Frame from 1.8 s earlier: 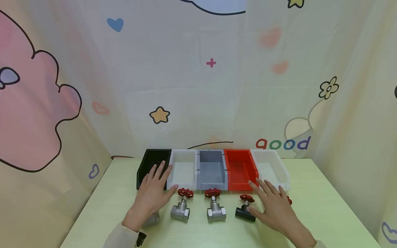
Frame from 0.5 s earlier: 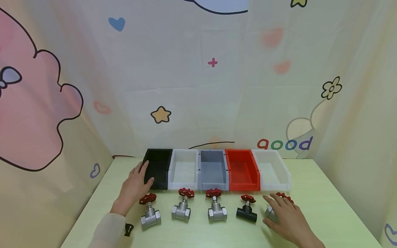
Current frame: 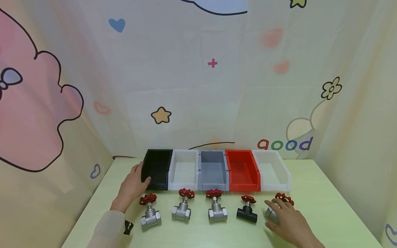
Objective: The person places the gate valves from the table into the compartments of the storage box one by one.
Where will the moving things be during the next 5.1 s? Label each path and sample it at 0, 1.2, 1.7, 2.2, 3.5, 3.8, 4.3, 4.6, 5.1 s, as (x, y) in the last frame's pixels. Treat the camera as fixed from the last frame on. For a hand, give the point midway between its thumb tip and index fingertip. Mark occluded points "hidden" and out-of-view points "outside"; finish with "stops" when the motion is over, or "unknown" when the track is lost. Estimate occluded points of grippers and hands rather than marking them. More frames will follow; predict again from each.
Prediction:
silver gate valve with red handwheel: (279, 208) (279, 208) (279, 207) (279, 207) (279, 201) (278, 196) (278, 179) (276, 172) (274, 168)
right hand: (262, 208) (265, 209) (266, 208) (266, 207) (268, 202) (267, 198) (271, 184) (269, 177) (268, 172)

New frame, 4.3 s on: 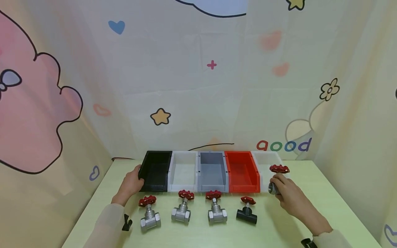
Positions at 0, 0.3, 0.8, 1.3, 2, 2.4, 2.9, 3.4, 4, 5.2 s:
silver gate valve with red handwheel: (278, 180) (276, 173) (274, 169) (272, 169) (270, 169) (270, 170) (269, 170) (268, 171) stops
right hand: (270, 185) (269, 178) (268, 173) (267, 172) (266, 172) (266, 172) (264, 173) stops

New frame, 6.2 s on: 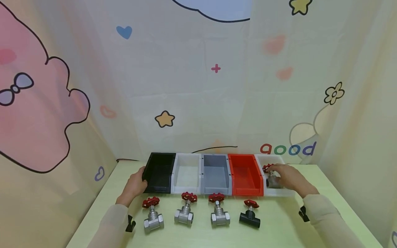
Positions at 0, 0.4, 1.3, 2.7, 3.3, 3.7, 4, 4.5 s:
right hand: (268, 172) (269, 169) (266, 172) (253, 188) (250, 195) (245, 204) (244, 206) (243, 213)

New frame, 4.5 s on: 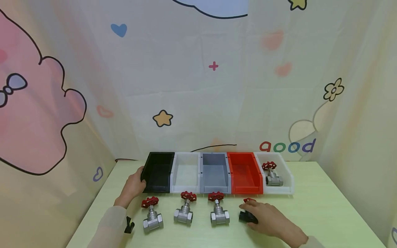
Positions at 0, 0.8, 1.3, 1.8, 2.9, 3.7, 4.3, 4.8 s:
black gate valve with red handwheel: (249, 213) (249, 212) (248, 212) (248, 211) (250, 203) (248, 193) (249, 185) (249, 176)
right hand: (242, 211) (240, 212) (243, 213) (243, 213) (245, 204) (244, 194) (245, 186) (245, 179)

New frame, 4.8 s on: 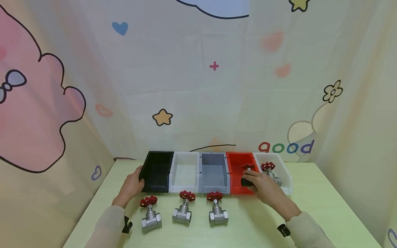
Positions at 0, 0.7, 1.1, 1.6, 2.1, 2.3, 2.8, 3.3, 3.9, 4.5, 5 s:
black gate valve with red handwheel: (247, 176) (245, 170) (244, 169) (242, 172) (241, 174) (240, 175) stops
right hand: (243, 179) (241, 171) (240, 171) (239, 173) (237, 174) (237, 174) (237, 176) (237, 177) (237, 175) stops

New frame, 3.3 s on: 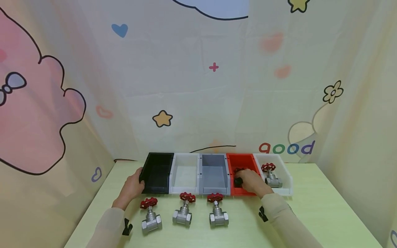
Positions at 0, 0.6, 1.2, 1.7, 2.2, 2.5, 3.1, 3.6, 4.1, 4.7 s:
right hand: (238, 178) (238, 176) (237, 174) (238, 173) (239, 174) (238, 175) (237, 179) (234, 183) (229, 191) (223, 203)

